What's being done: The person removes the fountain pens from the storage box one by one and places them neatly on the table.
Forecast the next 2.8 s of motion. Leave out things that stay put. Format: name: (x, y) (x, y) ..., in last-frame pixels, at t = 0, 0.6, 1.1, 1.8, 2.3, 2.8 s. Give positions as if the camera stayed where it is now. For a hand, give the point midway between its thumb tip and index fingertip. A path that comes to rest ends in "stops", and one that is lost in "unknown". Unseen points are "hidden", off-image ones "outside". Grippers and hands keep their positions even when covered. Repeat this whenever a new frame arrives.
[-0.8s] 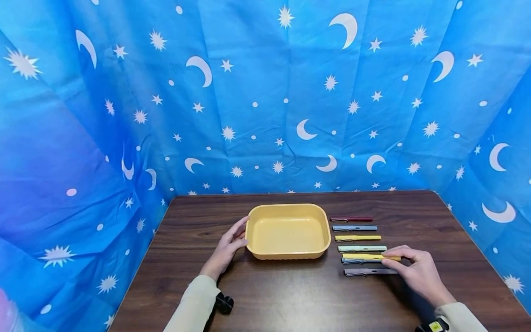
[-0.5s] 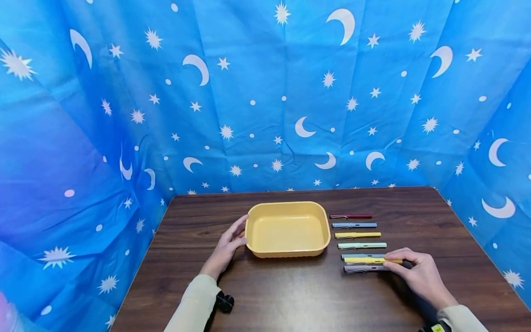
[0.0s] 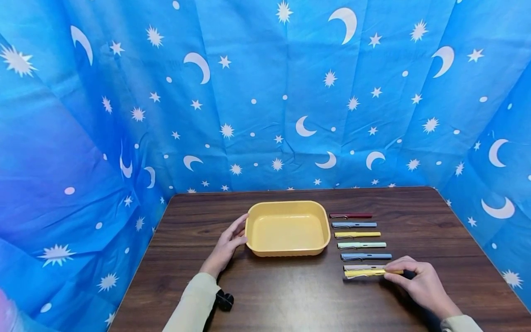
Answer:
right hand: (370, 269) (373, 277) (372, 282) (370, 279) (370, 278) unknown

